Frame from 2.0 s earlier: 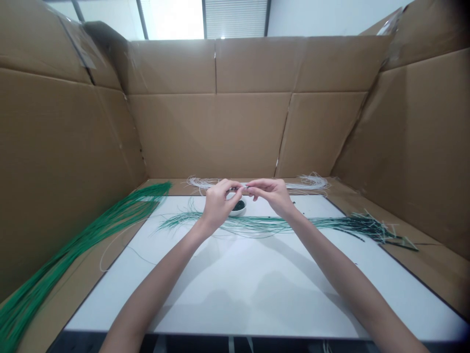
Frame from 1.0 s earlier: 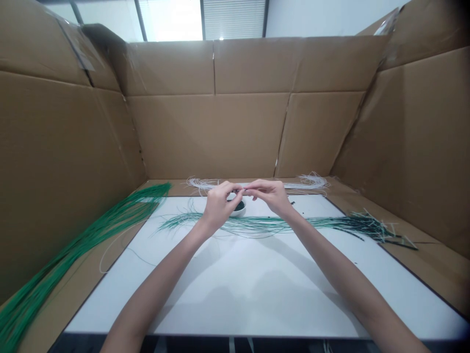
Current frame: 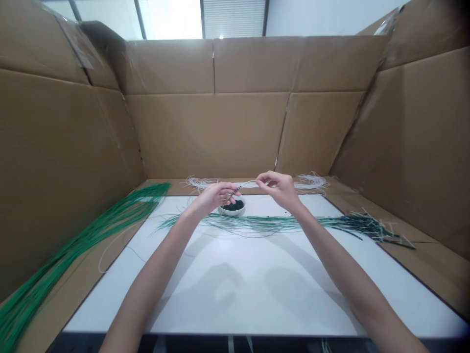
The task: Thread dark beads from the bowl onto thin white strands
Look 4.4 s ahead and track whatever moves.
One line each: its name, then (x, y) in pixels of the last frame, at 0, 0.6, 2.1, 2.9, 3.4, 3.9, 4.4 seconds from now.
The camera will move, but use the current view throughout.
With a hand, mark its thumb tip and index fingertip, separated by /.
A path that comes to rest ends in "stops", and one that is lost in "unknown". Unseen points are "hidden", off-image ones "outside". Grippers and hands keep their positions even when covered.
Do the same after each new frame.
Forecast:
thin threading strand: (243, 185) (243, 183) (216, 191) (217, 192) (222, 190) (232, 183) (242, 186)
left hand: (233, 185)/(238, 189) (233, 188)/(236, 186) (219, 194)/(221, 196) (221, 194)/(223, 197) (223, 192)/(224, 195) (231, 183)/(233, 186) (239, 186)/(242, 188)
right hand: (258, 181)/(256, 183) (258, 182)/(256, 185) (233, 200)/(232, 200) (234, 204)/(231, 206) (233, 198)/(230, 200) (245, 189)/(240, 186) (252, 187)/(247, 185)

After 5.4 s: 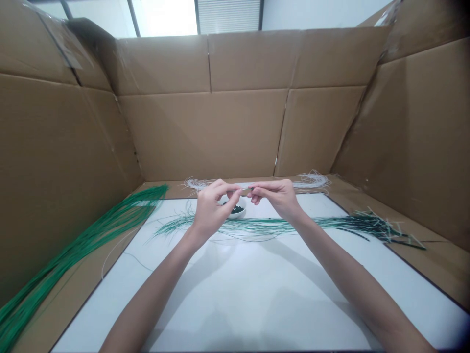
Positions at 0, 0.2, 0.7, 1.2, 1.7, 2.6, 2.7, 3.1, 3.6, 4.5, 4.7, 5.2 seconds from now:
thin threading strand: (242, 189) (242, 189) (241, 189) (242, 191) (244, 192) (243, 192) (243, 192) (242, 192) (243, 193) (243, 191) (244, 192) (243, 199)
left hand: (240, 191)/(243, 192) (240, 190)/(243, 192) (239, 191)/(243, 192) (240, 192)/(244, 193) (244, 194)/(247, 195) (241, 193)/(246, 193) (242, 194)/(246, 194) (241, 194)/(245, 194) (242, 197)/(245, 198) (238, 196)/(247, 188) (238, 197)/(249, 191) (245, 201)/(248, 195)
right hand: (253, 190)/(249, 188) (253, 190)/(249, 188) (252, 191)/(249, 189) (251, 191)/(248, 193) (252, 190)/(248, 186) (251, 191)/(245, 192) (251, 191)/(245, 192) (251, 191)/(245, 192) (249, 193)/(244, 199) (250, 189)/(246, 191) (250, 191)/(247, 193) (247, 196)/(245, 200)

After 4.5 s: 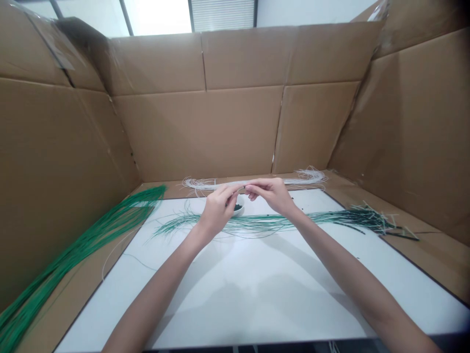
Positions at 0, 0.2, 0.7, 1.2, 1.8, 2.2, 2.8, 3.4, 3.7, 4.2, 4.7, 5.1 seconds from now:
left hand: (236, 194)/(245, 186) (236, 195)/(247, 189) (244, 199)/(246, 193) (239, 193)/(239, 196) (234, 188)/(233, 189) (236, 188)/(236, 190) (236, 189)/(238, 191) (237, 190)/(238, 192) stops
right hand: (247, 187)/(244, 189) (248, 189)/(245, 191) (245, 194)/(243, 198) (245, 191)/(244, 194) (250, 187)/(247, 186) (252, 185)/(248, 180) (252, 186)/(249, 182) (252, 186)/(250, 182) (252, 186)/(250, 183) (250, 189)/(247, 187) stops

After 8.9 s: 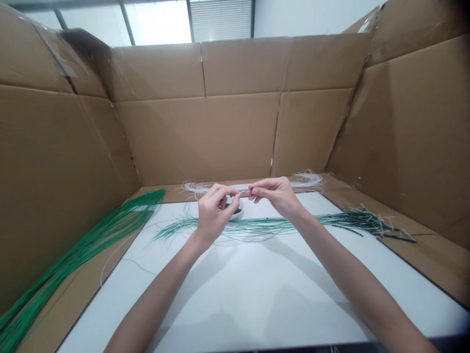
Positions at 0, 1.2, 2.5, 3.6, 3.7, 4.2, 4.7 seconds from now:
thin threading strand: (241, 192) (243, 195) (242, 195) (243, 197) (243, 197) (226, 187) (213, 190)
left hand: (238, 196)/(238, 197) (241, 198)/(242, 199) (242, 199)/(243, 201) (246, 201)/(247, 193) (245, 200)/(247, 195) (227, 189)/(224, 191) (218, 187)/(217, 189)
right hand: (252, 191)/(249, 187) (252, 194)/(248, 191) (249, 197)/(247, 193) (248, 195)/(245, 196) (248, 196)/(245, 197) (235, 193)/(229, 190) (222, 209)/(224, 208)

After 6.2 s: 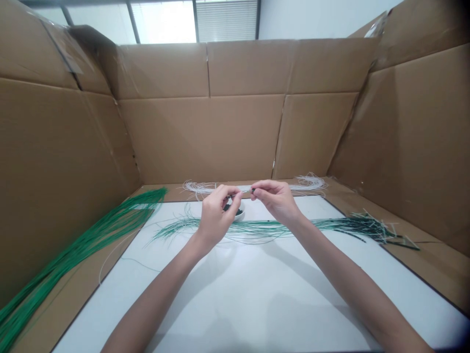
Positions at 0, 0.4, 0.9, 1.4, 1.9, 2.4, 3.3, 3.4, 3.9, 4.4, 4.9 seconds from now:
thin threading strand: (242, 192) (242, 192) (243, 191) (243, 192) (245, 192) (245, 195) (246, 197) (246, 198) (246, 201) (244, 196) (243, 194)
left hand: (240, 195)/(241, 197) (239, 195)/(241, 197) (240, 194)/(241, 197) (240, 196)/(242, 198) (241, 198)/(243, 199) (242, 199)/(245, 198) (246, 201)/(250, 194) (247, 202)/(250, 196) (246, 203)/(246, 204) (240, 197)/(242, 198) (239, 196)/(241, 196)
right hand: (254, 192)/(253, 188) (254, 192)/(252, 188) (255, 192)/(254, 188) (254, 193)/(254, 188) (252, 197)/(251, 192) (251, 198)/(250, 196) (252, 196)/(247, 198) (251, 196)/(248, 200) (252, 201)/(251, 206) (253, 196)/(250, 193) (255, 195)/(251, 186)

